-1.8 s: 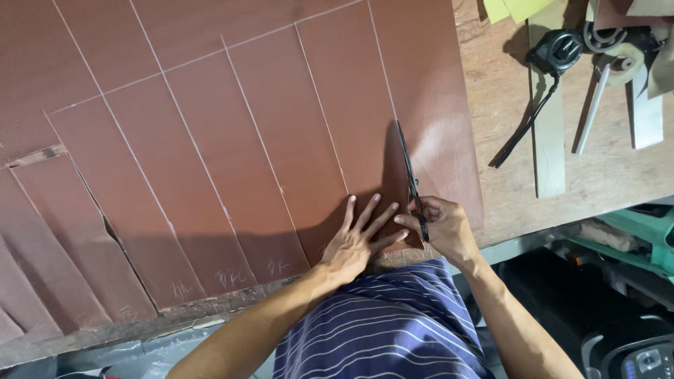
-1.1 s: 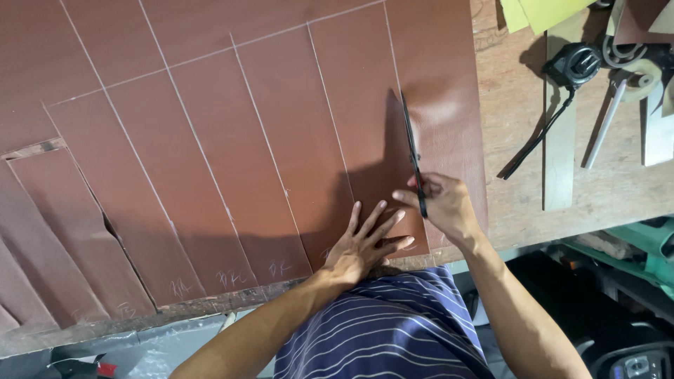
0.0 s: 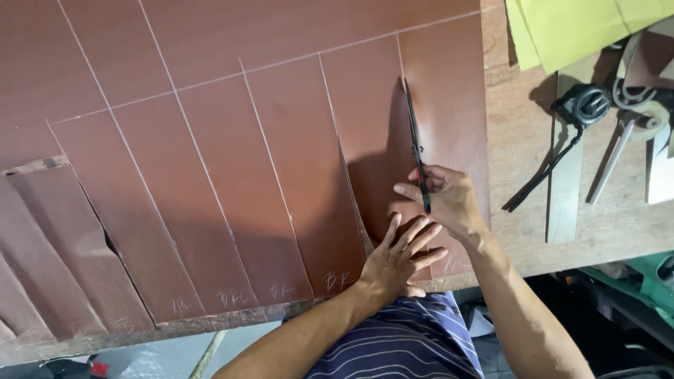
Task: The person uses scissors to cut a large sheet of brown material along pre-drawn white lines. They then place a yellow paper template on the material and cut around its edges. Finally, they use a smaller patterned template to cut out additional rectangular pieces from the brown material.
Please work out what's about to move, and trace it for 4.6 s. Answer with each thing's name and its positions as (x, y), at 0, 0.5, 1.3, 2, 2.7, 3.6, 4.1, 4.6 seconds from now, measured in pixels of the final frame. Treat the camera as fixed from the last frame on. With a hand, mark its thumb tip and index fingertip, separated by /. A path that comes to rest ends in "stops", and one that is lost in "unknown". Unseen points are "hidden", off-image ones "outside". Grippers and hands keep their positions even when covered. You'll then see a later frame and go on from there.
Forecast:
scissors with red and black handles: (417, 149) (417, 133) (417, 112) (424, 110) (496, 124) outside outside outside
left hand: (425, 301)/(447, 250) (427, 301)/(449, 251) (430, 301)/(453, 251) (434, 307)/(453, 253) (410, 198)/(403, 168) (453, 112)/(443, 67) stops
right hand: (399, 188)/(408, 181) (399, 172)/(409, 164) (400, 153)/(408, 145) (406, 146)/(416, 141) (481, 163)/(491, 162) outside outside outside

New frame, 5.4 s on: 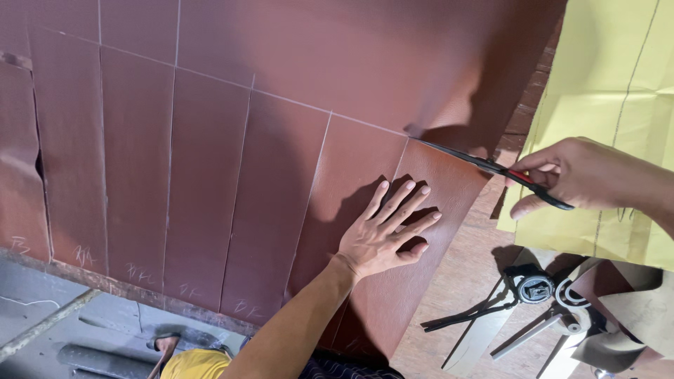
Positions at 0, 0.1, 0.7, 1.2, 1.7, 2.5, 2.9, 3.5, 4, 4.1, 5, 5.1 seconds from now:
scissors with red and black handles: (490, 165) (477, 163) (448, 154) (434, 150) (438, 157) (413, 151) (402, 152) (403, 151) (401, 146) (403, 146) (405, 154) (409, 151)
left hand: (427, 247)/(442, 213) (427, 247)/(442, 213) (430, 248)/(445, 216) (440, 266)/(452, 224) (378, 217)/(376, 171) (390, 227)/(389, 182) (398, 246)/(396, 195) (348, 209)/(344, 164) (373, 216)/(369, 170) (380, 219)/(377, 173) (347, 210)/(346, 170) (350, 210)/(350, 170)
right hand: (515, 217)/(513, 187) (499, 214)/(496, 181) (458, 202)/(462, 173) (443, 197)/(446, 166) (449, 209)/(454, 181) (424, 199)/(429, 169) (416, 198)/(421, 170) (411, 198)/(417, 172) (412, 194)/(418, 165) (415, 196)/(422, 168) (417, 201)/(423, 171) (420, 198)/(426, 176)

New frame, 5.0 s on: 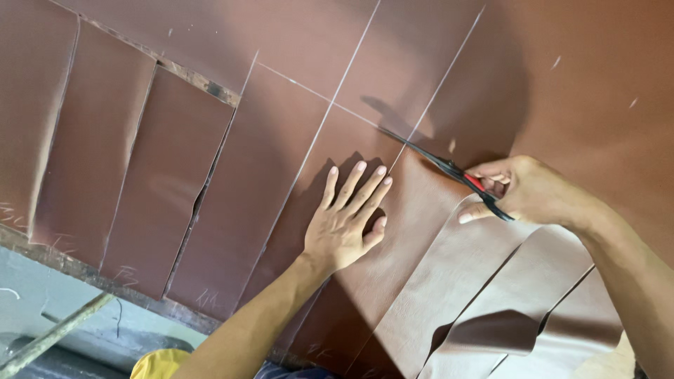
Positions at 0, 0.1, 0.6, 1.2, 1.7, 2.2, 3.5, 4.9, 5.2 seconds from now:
scissors with red and black handles: (451, 169) (450, 169) (419, 160) (398, 143) (394, 132) (316, 120) (416, 292) outside outside
brown leather strip marked BRL: (495, 321) (495, 321) (495, 321) (495, 321) (495, 321) (495, 321) (495, 321) (495, 321) outside
left hand: (384, 219)/(388, 178) (387, 219)/(393, 179) (397, 224)/(403, 185) (411, 230)/(416, 191) (362, 205)/(351, 162) (360, 208)/(351, 166) (335, 196)/(324, 156) (308, 277)/(316, 266) (298, 282)/(299, 270)
right hand: (459, 219)/(466, 189) (463, 216)/(468, 194) (444, 211)/(448, 186) (436, 201)/(441, 173) (436, 201)/(440, 173) (412, 188)/(418, 164) (431, 235)/(442, 199) (475, 376)/(474, 368) (444, 348)/(453, 344)

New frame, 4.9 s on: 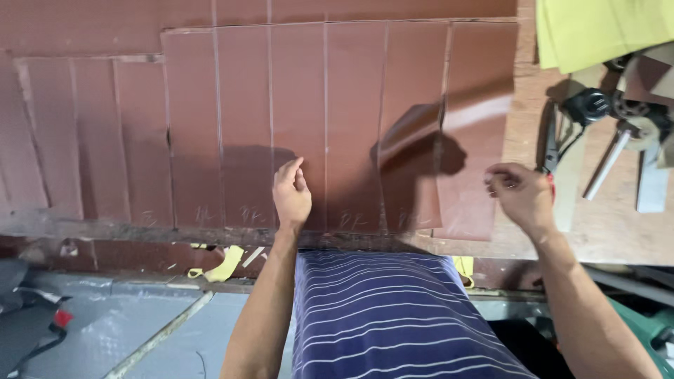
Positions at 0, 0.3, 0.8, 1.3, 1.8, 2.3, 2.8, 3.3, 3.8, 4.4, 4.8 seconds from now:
brown leather strip marked BRL: (411, 132) (432, 130) (460, 123) (433, 52) (335, 140) (334, 158) outside outside stops
brown leather strip marked BRL: (245, 128) (245, 128) (245, 128) (245, 128) (245, 128) (330, 144) outside outside stops
creased brown leather strip: (474, 128) (474, 128) (474, 128) (474, 128) (474, 128) (474, 128) (474, 128) (474, 128) (655, 162) (556, 265) (560, 233)
yellow paper template marked BR: (609, 26) (609, 26) (609, 26) (609, 26) (609, 26) (609, 26) (609, 26) (609, 26) outside (622, 146) (491, 165)
left hand: (300, 172)/(301, 159) (295, 181)/(292, 172) (273, 181)/(272, 170) (287, 162)/(291, 154) (319, 156)/(308, 152) (332, 107)/(304, 99) outside (291, 177)/(294, 158) (493, 216)/(472, 195) (466, 192)/(450, 188) (442, 210)/(435, 197)
right hand: (493, 176)/(489, 171) (454, 173)/(462, 167) (463, 130)/(465, 124) (472, 67)/(483, 57) (353, 197)/(369, 183) (335, 233)/(353, 216) (495, 70)/(512, 45) (626, 108)/(630, 121) (646, 96)/(645, 102) (529, 220)/(522, 211) (469, 276)/(456, 268)

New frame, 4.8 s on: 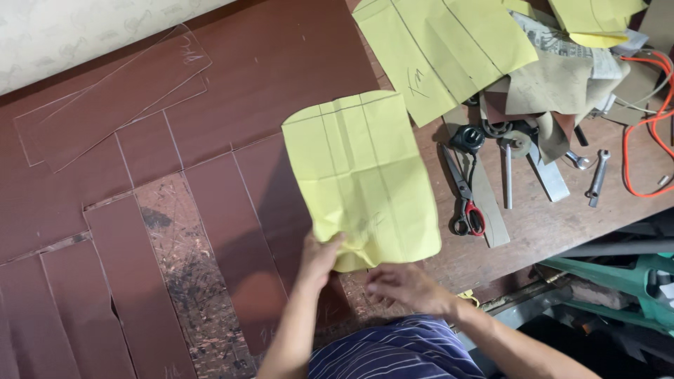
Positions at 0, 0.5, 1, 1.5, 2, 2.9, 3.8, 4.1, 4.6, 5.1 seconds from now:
scissors with red and black handles: (463, 194) (463, 194) (463, 194) (463, 194) (463, 194) (463, 194) (480, 204) (485, 212) (450, 296) (449, 302)
creased brown leather strip: (392, 228) (397, 190) (397, 206) (410, 221) (378, 268) (420, 235) stops
yellow paper template marked BR: (360, 179) (277, 216) (282, 205) (332, 198) (304, 232) (313, 245) stops
left hand: (343, 234)/(338, 224) (215, 243)/(154, 232) (334, 234)/(326, 208) (392, 260)/(379, 218) (339, 324)/(338, 274) (394, 250)/(388, 219) (394, 252)/(384, 219) (395, 252)/(384, 218) (397, 253)/(390, 220) (397, 252)/(390, 219)
right hand: (374, 286)/(368, 282) (380, 230)/(383, 197) (392, 280)/(390, 246) (391, 284)/(383, 280) (418, 257)/(416, 241) (484, 224)/(484, 223) (476, 243)/(483, 214) (482, 252)/(488, 218) (440, 347)/(440, 322) (439, 350)/(439, 330)

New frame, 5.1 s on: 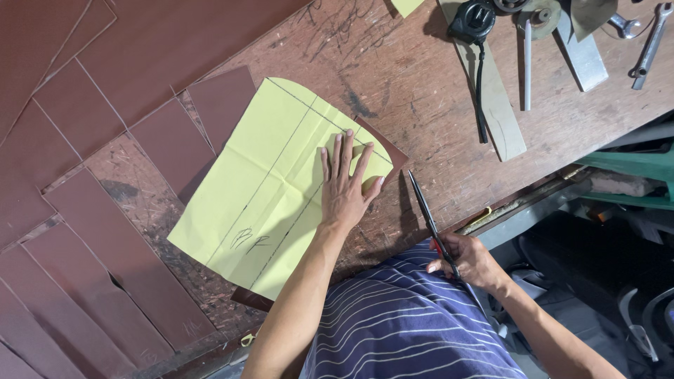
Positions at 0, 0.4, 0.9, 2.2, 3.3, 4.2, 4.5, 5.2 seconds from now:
scissors with red and black handles: (432, 225) (431, 225) (426, 224) (414, 217) (412, 212) (412, 209) (411, 208) (409, 200)
right hand: (429, 269)/(430, 249) (428, 268)/(430, 248) (424, 265)/(426, 246) (405, 254)/(413, 239) (403, 252)/(412, 236) (404, 246)/(417, 230) (405, 244)/(416, 230) (405, 235)/(416, 220)

